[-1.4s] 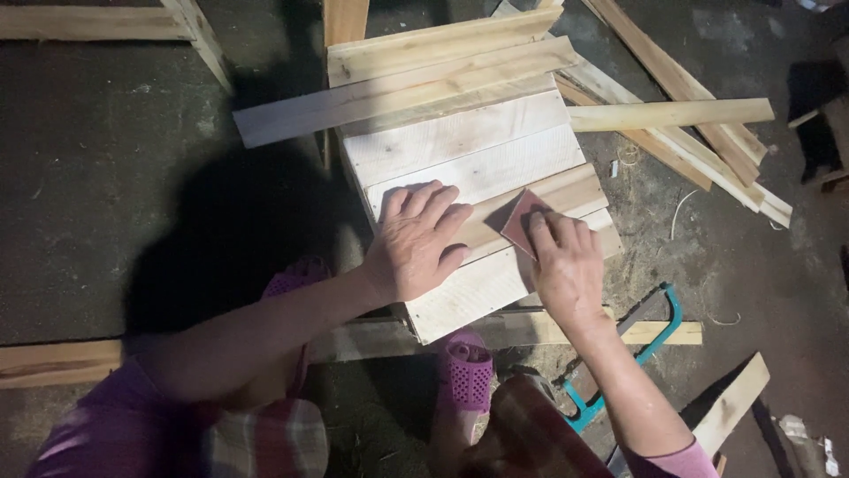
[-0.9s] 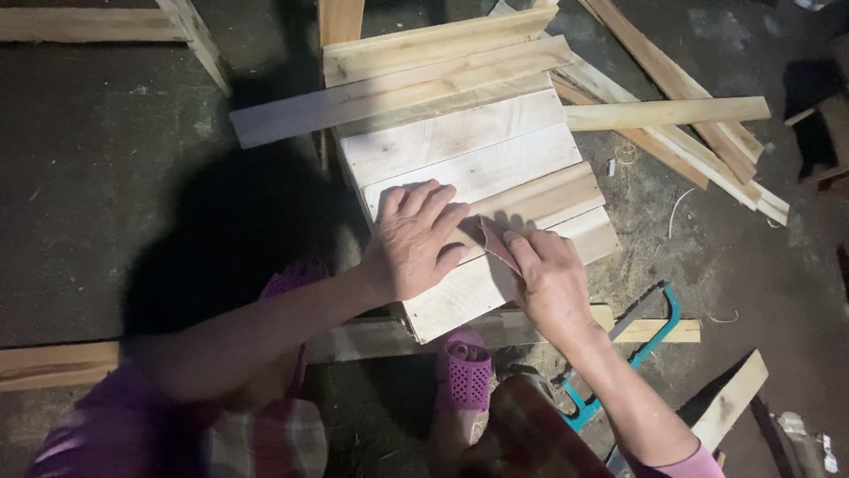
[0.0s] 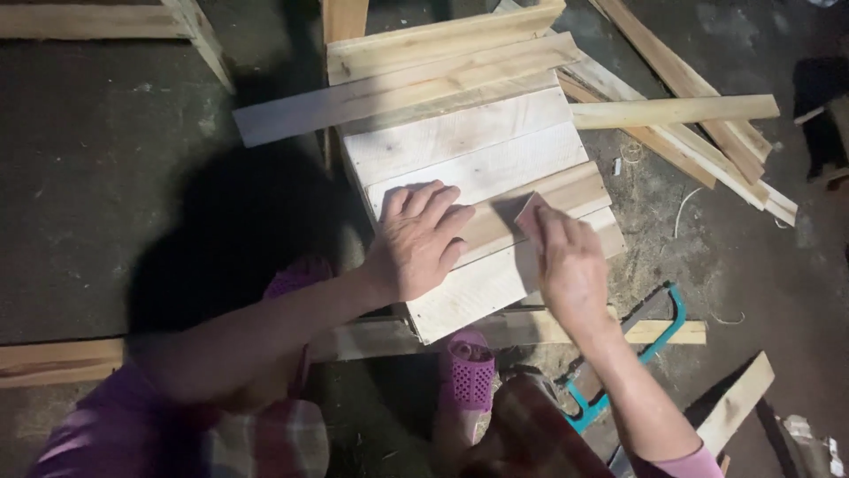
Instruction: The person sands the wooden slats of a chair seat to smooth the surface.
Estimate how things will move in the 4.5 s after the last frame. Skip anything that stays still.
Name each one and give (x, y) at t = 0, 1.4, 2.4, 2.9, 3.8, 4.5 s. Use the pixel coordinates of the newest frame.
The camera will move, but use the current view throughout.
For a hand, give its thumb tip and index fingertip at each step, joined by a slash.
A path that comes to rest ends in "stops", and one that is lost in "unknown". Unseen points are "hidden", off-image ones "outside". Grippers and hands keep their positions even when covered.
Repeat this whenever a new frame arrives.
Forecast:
reddish-brown folded sandpaper: (532, 218) (548, 241) (444, 313) (480, 275) (532, 254) (459, 321)
left hand: (464, 246)/(476, 207) (456, 238)/(470, 213) (449, 227)/(464, 212) (451, 227)/(464, 211) stops
right hand: (532, 238)/(532, 212) (526, 244)/(533, 240) (451, 320)/(445, 311) (483, 285)/(484, 283) (535, 258)/(539, 257) (463, 314)/(465, 323)

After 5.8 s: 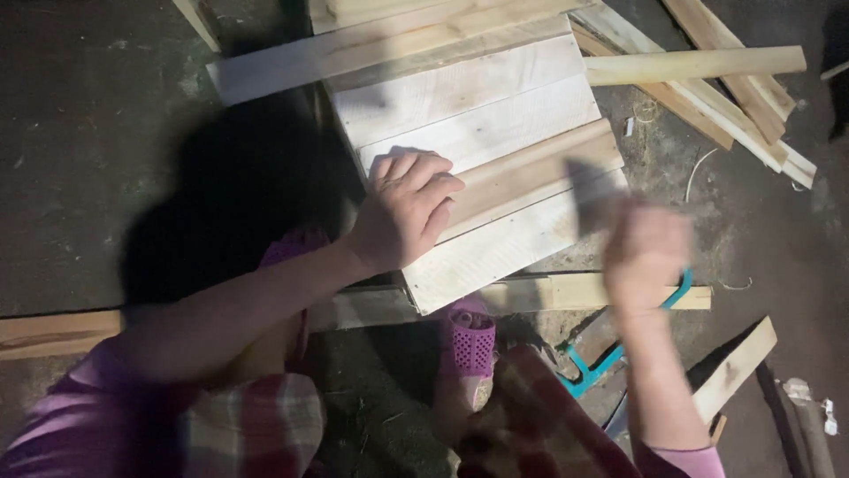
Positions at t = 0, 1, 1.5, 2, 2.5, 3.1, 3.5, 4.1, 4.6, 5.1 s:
reddish-brown folded sandpaper: (617, 219) (521, 256) (696, 209) (558, 237) (539, 249) stops
right hand: (625, 208)/(626, 210) (517, 263)/(520, 246) (681, 199)/(684, 201) (547, 248)/(561, 214) (521, 272)/(536, 227) stops

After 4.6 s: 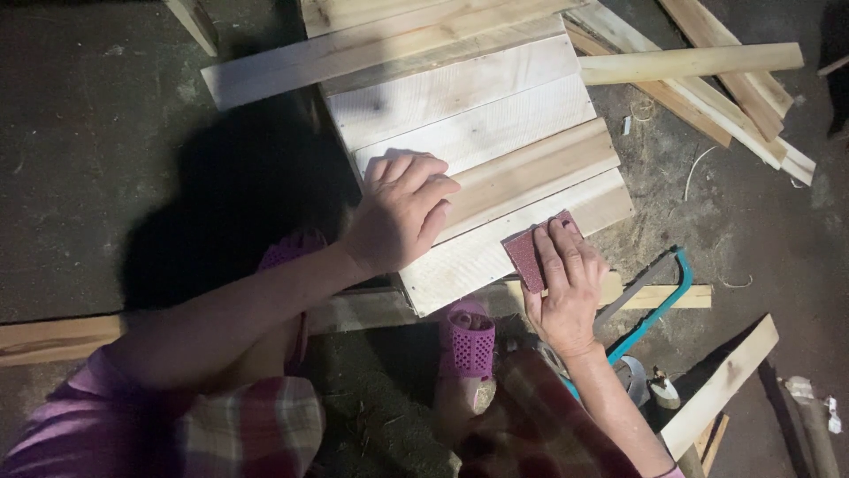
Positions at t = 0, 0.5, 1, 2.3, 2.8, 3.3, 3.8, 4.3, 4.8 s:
reddish-brown folded sandpaper: (536, 248) (535, 249) (532, 250) hidden (491, 232) (499, 224) (492, 194) (492, 190) (505, 185)
left hand: (450, 204)/(456, 190) (450, 204)/(456, 190) (448, 202)/(457, 188) (670, 403)/(716, 350) (486, 335)/(512, 294) (469, 316)/(495, 299) (468, 304)/(480, 298) (468, 311)/(471, 303) (450, 312)/(479, 293)
right hand: (517, 269)/(532, 229) (515, 269)/(533, 228) (514, 272)/(532, 228) (495, 231)/(498, 239) (501, 232)/(503, 214) (514, 221)/(507, 189) (499, 205)/(498, 167) (489, 210)/(488, 171) (506, 202)/(503, 166)

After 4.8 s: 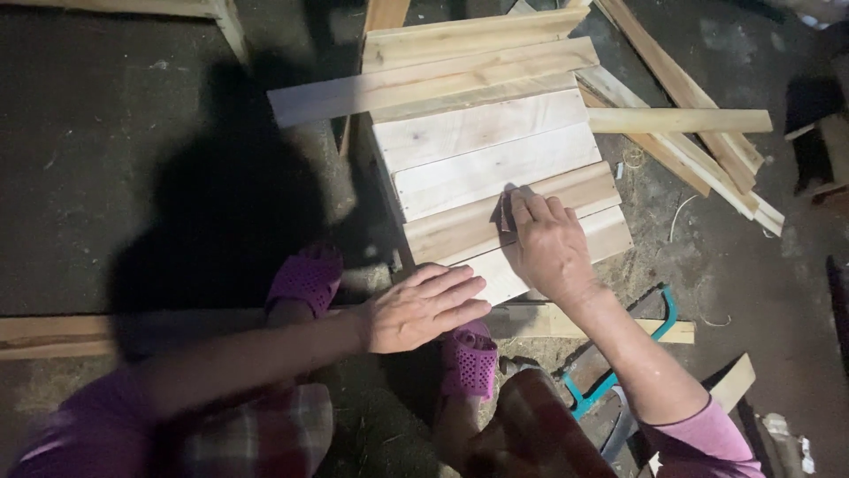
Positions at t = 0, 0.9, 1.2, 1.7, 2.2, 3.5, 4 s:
reddish-brown folded sandpaper: (512, 210) (554, 160) (479, 209) (493, 173) (490, 177) (518, 184) (529, 192)
left hand: (460, 320)/(488, 303) (445, 307)/(479, 303) stops
right hand: (512, 225)/(512, 193) (544, 182)/(557, 152) (500, 211)/(479, 191) (491, 190)/(489, 160) (487, 200)/(488, 166) (516, 209)/(530, 176) (495, 216)/(542, 181)

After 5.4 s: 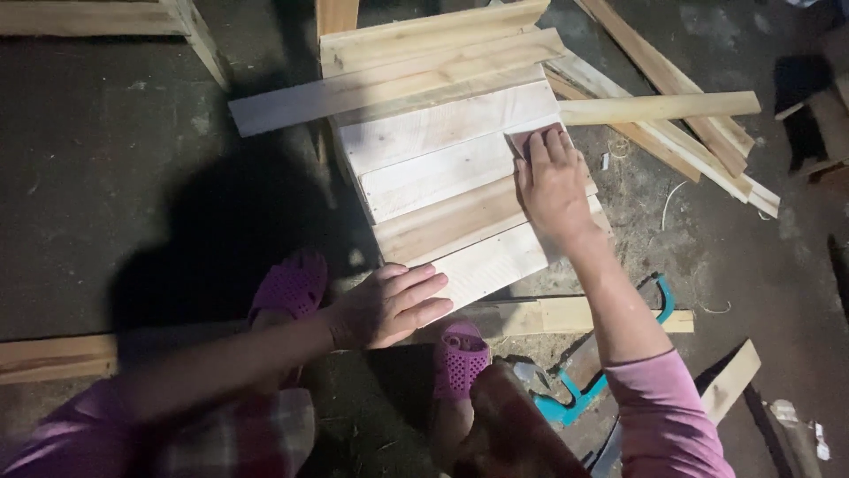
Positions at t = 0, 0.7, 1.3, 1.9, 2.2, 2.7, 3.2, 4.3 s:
reddish-brown folded sandpaper: (531, 141) (532, 119) (525, 195) (544, 192) (519, 177) (506, 192) (497, 198) (514, 181)
right hand: (512, 163)/(527, 137) (519, 137)/(538, 115) (521, 224)/(519, 197) (532, 211)/(536, 181) (517, 198)/(510, 167) (507, 202)/(499, 171) (497, 219)/(493, 182) (513, 200)/(511, 171)

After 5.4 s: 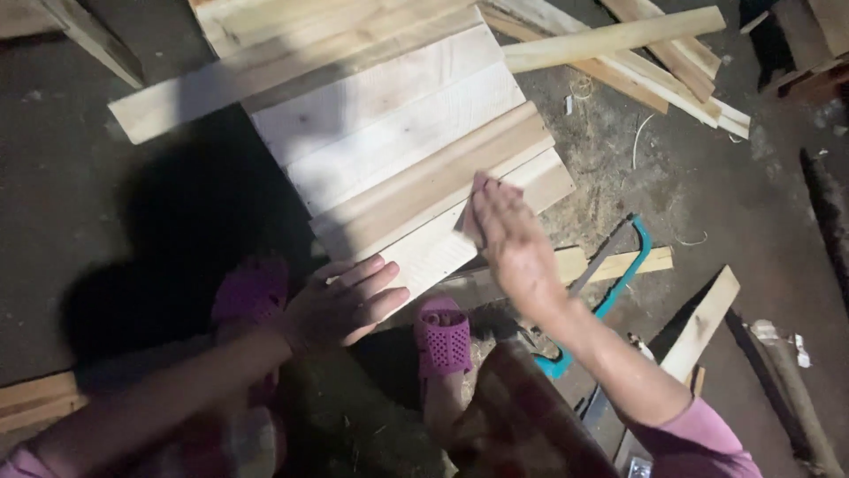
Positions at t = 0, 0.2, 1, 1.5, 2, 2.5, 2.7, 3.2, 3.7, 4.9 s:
reddish-brown folded sandpaper: (478, 206) (516, 152) (470, 162) (459, 152) (449, 159) (445, 151) (459, 101) (460, 118) (469, 128) (355, 156)
right hand: (483, 209)/(479, 179) (508, 172)/(507, 143) (464, 177)/(464, 148) (452, 167)/(457, 135) (450, 170)/(446, 138) (443, 164)/(436, 127) (458, 120)/(455, 88) (458, 146)/(451, 104) (469, 154)/(463, 118) (357, 177)/(335, 150)

